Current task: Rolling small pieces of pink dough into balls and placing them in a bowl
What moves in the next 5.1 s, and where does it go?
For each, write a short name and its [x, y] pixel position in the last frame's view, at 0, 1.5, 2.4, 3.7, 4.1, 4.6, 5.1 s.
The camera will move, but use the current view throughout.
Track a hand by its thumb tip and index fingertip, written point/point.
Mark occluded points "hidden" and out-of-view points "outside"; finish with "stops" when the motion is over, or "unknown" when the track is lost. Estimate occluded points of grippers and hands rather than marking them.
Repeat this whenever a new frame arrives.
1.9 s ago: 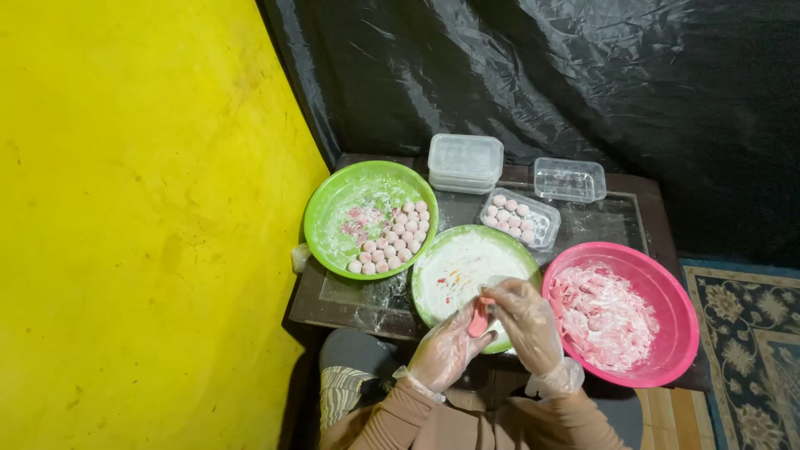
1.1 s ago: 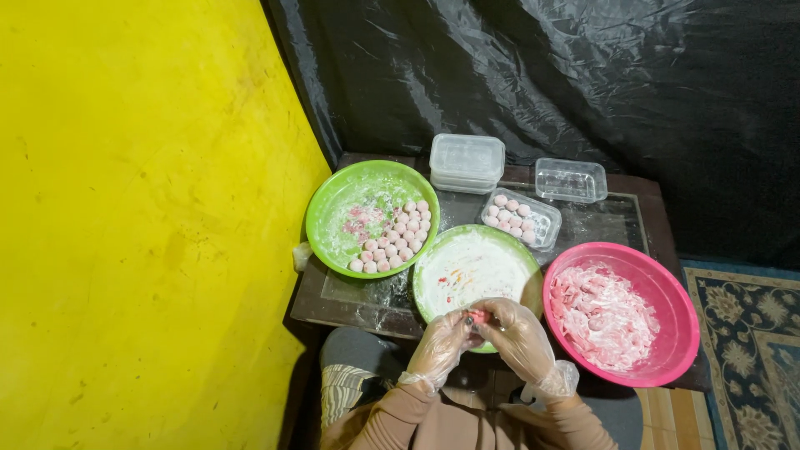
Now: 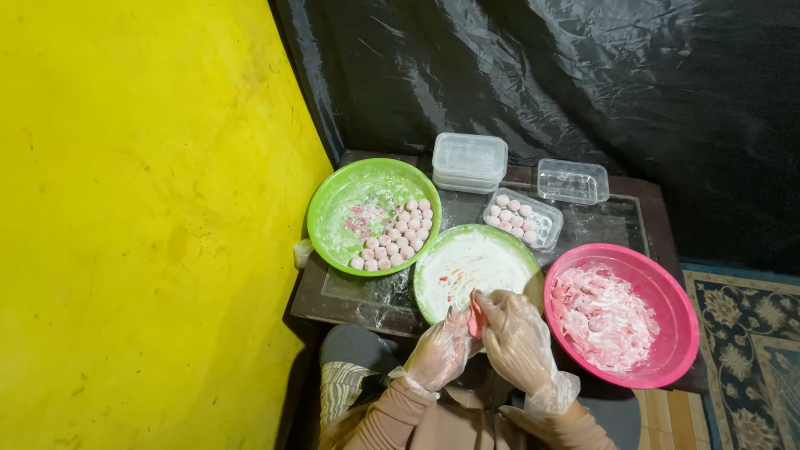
small pink dough ball: [475, 319] [467, 322] [467, 319] [460, 331] [458, 332] [453, 324] [458, 323]
left hand: [460, 308]/[488, 294] [435, 302]/[477, 301] [424, 298]/[458, 286] [456, 298]/[488, 300] [437, 289]/[480, 292] [429, 286]/[465, 282] [452, 289]/[472, 288]
right hand: [490, 321]/[477, 292] [478, 317]/[468, 305] [476, 313]/[469, 309] [466, 332]/[465, 338] [459, 338]/[452, 319] [460, 327]/[453, 303] [482, 296]/[471, 290]

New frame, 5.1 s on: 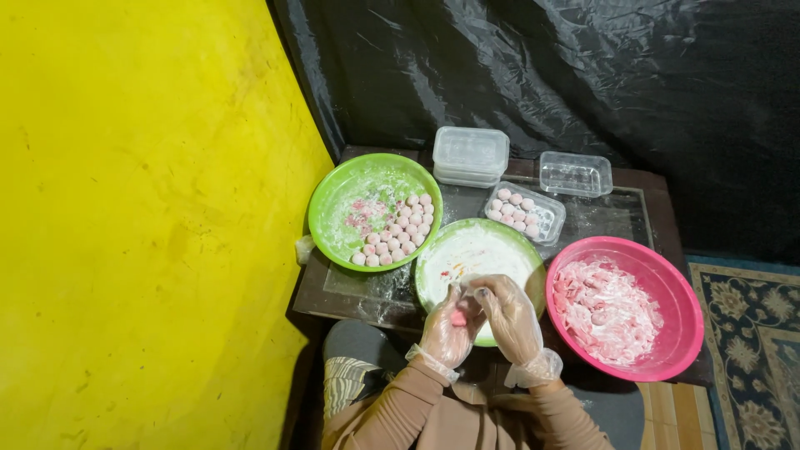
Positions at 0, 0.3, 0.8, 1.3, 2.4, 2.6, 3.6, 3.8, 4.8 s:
left hand: [452, 284]/[473, 282] [456, 294]/[474, 279] [444, 310]/[451, 267] [431, 317]/[434, 274] [417, 288]/[474, 268] [400, 284]/[468, 265] [417, 323]/[425, 274] stops
right hand: [482, 290]/[471, 285] [447, 299]/[442, 262] [438, 310]/[449, 267] [433, 313]/[448, 271] [449, 285]/[463, 246] [451, 299]/[468, 261] [439, 314]/[451, 271] [419, 315]/[430, 269] [430, 310]/[443, 267]

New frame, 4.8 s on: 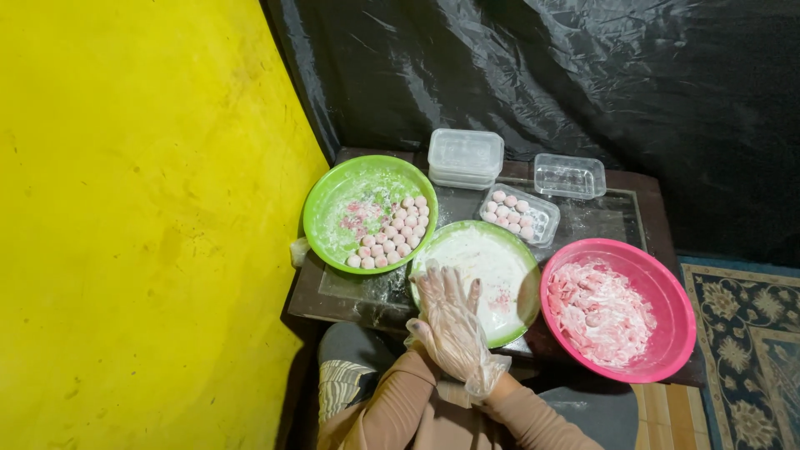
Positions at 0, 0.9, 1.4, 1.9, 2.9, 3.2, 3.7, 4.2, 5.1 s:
small pink dough ball: hidden hidden hidden hidden hidden hidden [449, 313] [485, 286] [465, 290]
left hand: [410, 325]/[417, 276] [399, 311]/[427, 262] [407, 291]/[417, 248] [402, 322]/[408, 276] [404, 317]/[425, 273] [415, 292]/[439, 252] [402, 284]/[462, 271] [434, 266]/[425, 264] [424, 313]/[411, 292]
right hand: [424, 311]/[437, 268] [421, 320]/[432, 274] [418, 281]/[434, 241] [413, 331]/[416, 280] [408, 322]/[416, 275] [431, 288]/[443, 253] [451, 303]/[454, 286] [474, 289]/[482, 282] [452, 329]/[460, 321]

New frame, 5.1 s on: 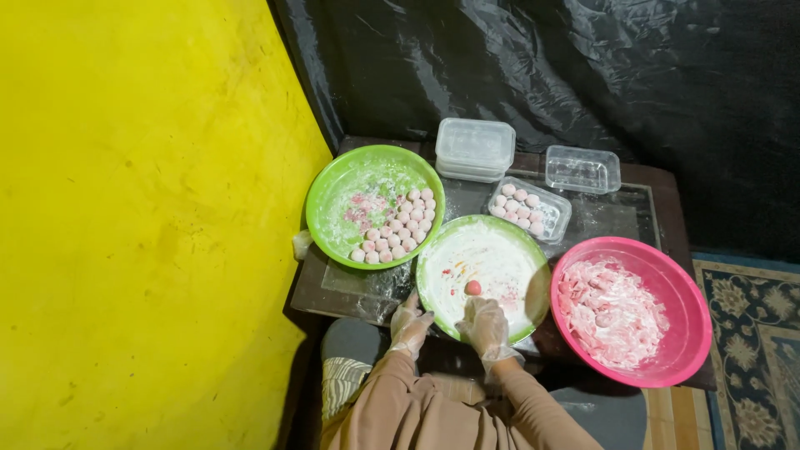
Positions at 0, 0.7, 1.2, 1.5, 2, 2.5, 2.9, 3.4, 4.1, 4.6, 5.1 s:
small pink dough ball: [472, 288] [473, 289] [479, 300] [482, 307] [469, 303] [473, 303] [476, 303] [481, 303] hidden hidden [494, 282]
right hand: [458, 327]/[467, 319] [485, 271]/[489, 267] [449, 322]/[442, 308] [477, 310]/[476, 301] [485, 315]/[484, 312] [462, 300]/[467, 282] [476, 316]/[476, 310] [466, 302]/[472, 301] [467, 304]/[474, 303] [491, 301]/[487, 296] [496, 283]/[495, 282]

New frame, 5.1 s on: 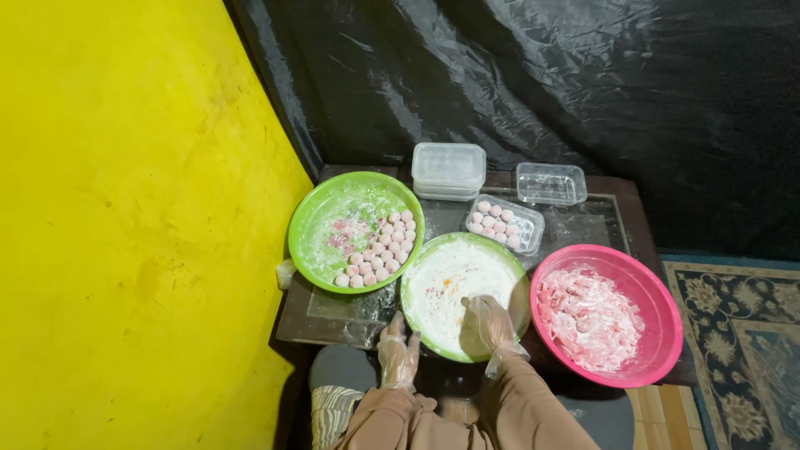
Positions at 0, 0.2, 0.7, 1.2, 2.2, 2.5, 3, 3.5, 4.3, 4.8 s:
small pink dough ball: [466, 302] [483, 310] [502, 297] [527, 256] [536, 233] stops
left hand: [415, 330]/[398, 310] [402, 314]/[392, 302] [387, 340]/[386, 330] [385, 370]/[382, 360] [371, 364]/[370, 358] [357, 356]/[358, 350] [342, 341]/[340, 335] [384, 342]/[383, 332] [508, 342]/[510, 336] [501, 336]/[505, 334]
right hand: [475, 302]/[474, 301] [474, 317]/[473, 309] [486, 297]/[486, 293] [521, 256]/[530, 250] [462, 283]/[470, 291] [446, 345]/[438, 335] [542, 306]/[542, 298] [549, 308]/[541, 304] [508, 337]/[503, 322] [499, 348]/[493, 315]

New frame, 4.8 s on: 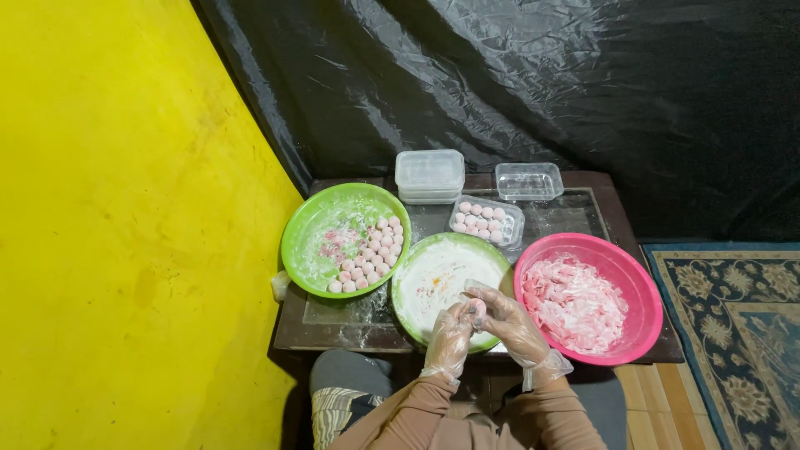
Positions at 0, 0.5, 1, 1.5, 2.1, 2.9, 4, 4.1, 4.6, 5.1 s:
left hand: [475, 310]/[480, 310] [474, 313]/[483, 320] [489, 319]/[485, 341] [483, 322]/[482, 313] [463, 315]/[469, 306] [469, 323]/[483, 320] [471, 317]/[483, 316] [461, 308]/[479, 307] [465, 309]/[474, 308] [475, 331]/[477, 332]
right hand: [473, 320]/[467, 292] [474, 320]/[469, 297] [489, 292]/[478, 302] [487, 299]/[477, 289] [471, 325]/[465, 300] [474, 327]/[461, 305] [485, 307]/[472, 296] [483, 318]/[467, 299] [466, 321]/[460, 293] [474, 305]/[468, 305]

